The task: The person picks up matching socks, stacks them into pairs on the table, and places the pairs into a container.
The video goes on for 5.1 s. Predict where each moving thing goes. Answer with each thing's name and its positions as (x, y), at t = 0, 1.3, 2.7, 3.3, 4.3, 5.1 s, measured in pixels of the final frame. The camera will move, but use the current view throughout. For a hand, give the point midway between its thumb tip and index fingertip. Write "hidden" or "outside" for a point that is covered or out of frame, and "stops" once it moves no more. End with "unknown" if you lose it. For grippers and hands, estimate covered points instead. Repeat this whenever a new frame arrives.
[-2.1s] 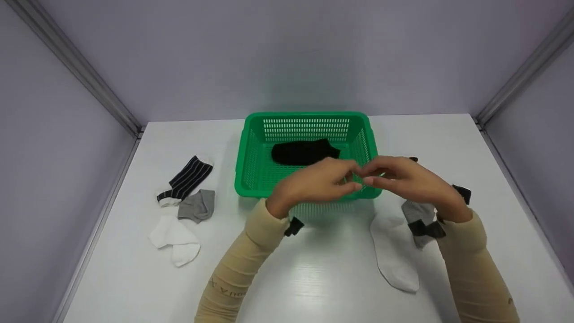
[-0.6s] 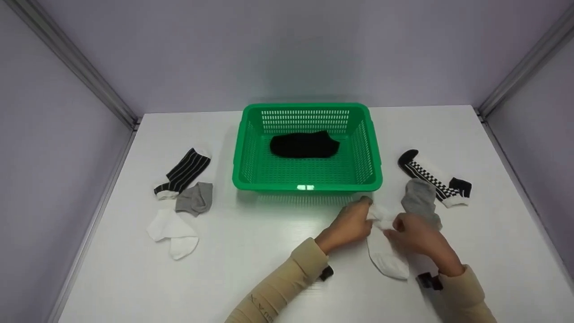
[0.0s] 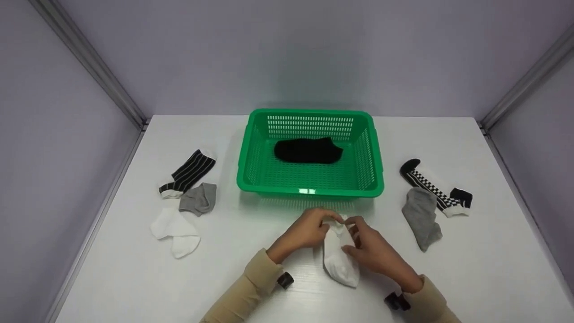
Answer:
white ankle sock: (338, 254) (313, 256) (311, 243) (313, 238) (312, 239) (309, 226)
left hand: (335, 222) (311, 234) (300, 223) (286, 235) (282, 232) (284, 215)
right hand: (344, 232) (323, 223) (336, 234) (346, 248) (344, 246) (339, 218)

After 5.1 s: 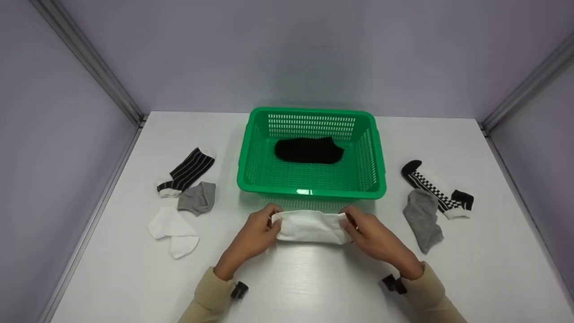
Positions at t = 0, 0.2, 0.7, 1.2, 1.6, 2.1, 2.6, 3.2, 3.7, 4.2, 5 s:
white ankle sock: (310, 227) (312, 231) (312, 237) (312, 239) (313, 240) (315, 238) (316, 241) (313, 243) (318, 237) stops
left hand: (285, 215) (287, 218) (288, 222) (285, 226) (283, 222) (297, 223) (298, 236) (296, 235) (280, 223) (238, 214) (178, 203)
right hand: (340, 220) (337, 222) (338, 224) (342, 226) (343, 226) (338, 227) (336, 241) (334, 240) (315, 236) (274, 249) (203, 260)

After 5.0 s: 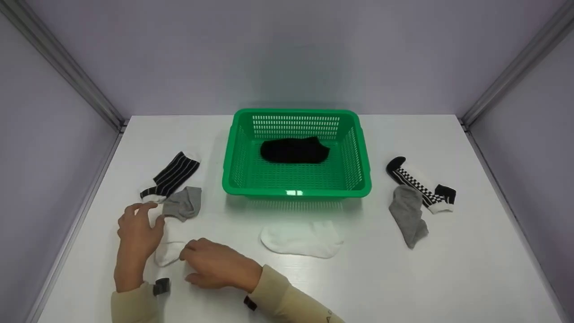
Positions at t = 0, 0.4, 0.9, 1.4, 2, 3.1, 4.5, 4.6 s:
white ankle sock: (170, 240) (169, 236) (172, 240) (175, 243) (188, 237) (248, 231) (304, 237) (305, 237)
left hand: (162, 209) (155, 219) (155, 229) (167, 232) (181, 225) (244, 216) (290, 234) (289, 236)
right hand: (189, 267) (167, 271) (175, 280) (190, 273) (205, 245) (257, 218) (327, 228) (327, 231)

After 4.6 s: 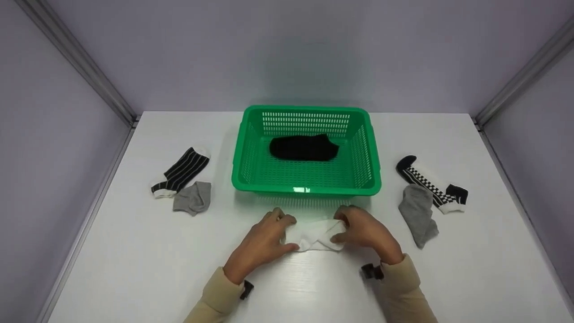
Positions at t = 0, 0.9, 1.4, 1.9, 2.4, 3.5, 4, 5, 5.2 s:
white ankle sock: (315, 234) (313, 230) (315, 229) (312, 232) (312, 233) (313, 232) (313, 217) (311, 231) (310, 232)
left hand: (298, 233) (296, 226) (284, 225) (280, 228) (283, 217) (288, 232) (289, 217) stops
right hand: (335, 229) (339, 228) (342, 223) (339, 220) (340, 214) (341, 229) (342, 220) (339, 217) (338, 216)

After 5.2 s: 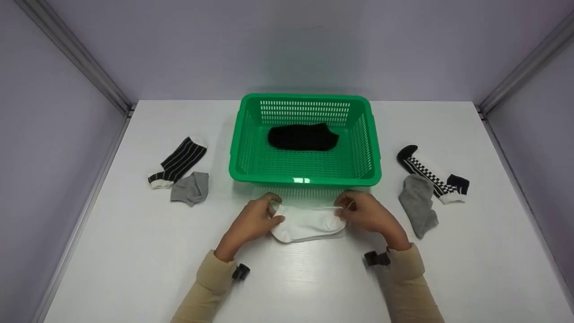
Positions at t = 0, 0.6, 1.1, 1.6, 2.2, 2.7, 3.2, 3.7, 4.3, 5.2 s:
white ankle sock: (309, 223) (307, 223) (302, 222) (297, 221) (303, 222) (315, 207) (312, 208) (312, 215) (318, 209) (323, 214)
left hand: (284, 208) (284, 210) (288, 204) (288, 202) (297, 199) (299, 201) (305, 201) (307, 210) (306, 218) (289, 207)
right hand: (337, 207) (336, 210) (322, 208) (306, 212) (299, 206) (315, 198) (315, 197) (317, 201) (326, 193) (350, 206)

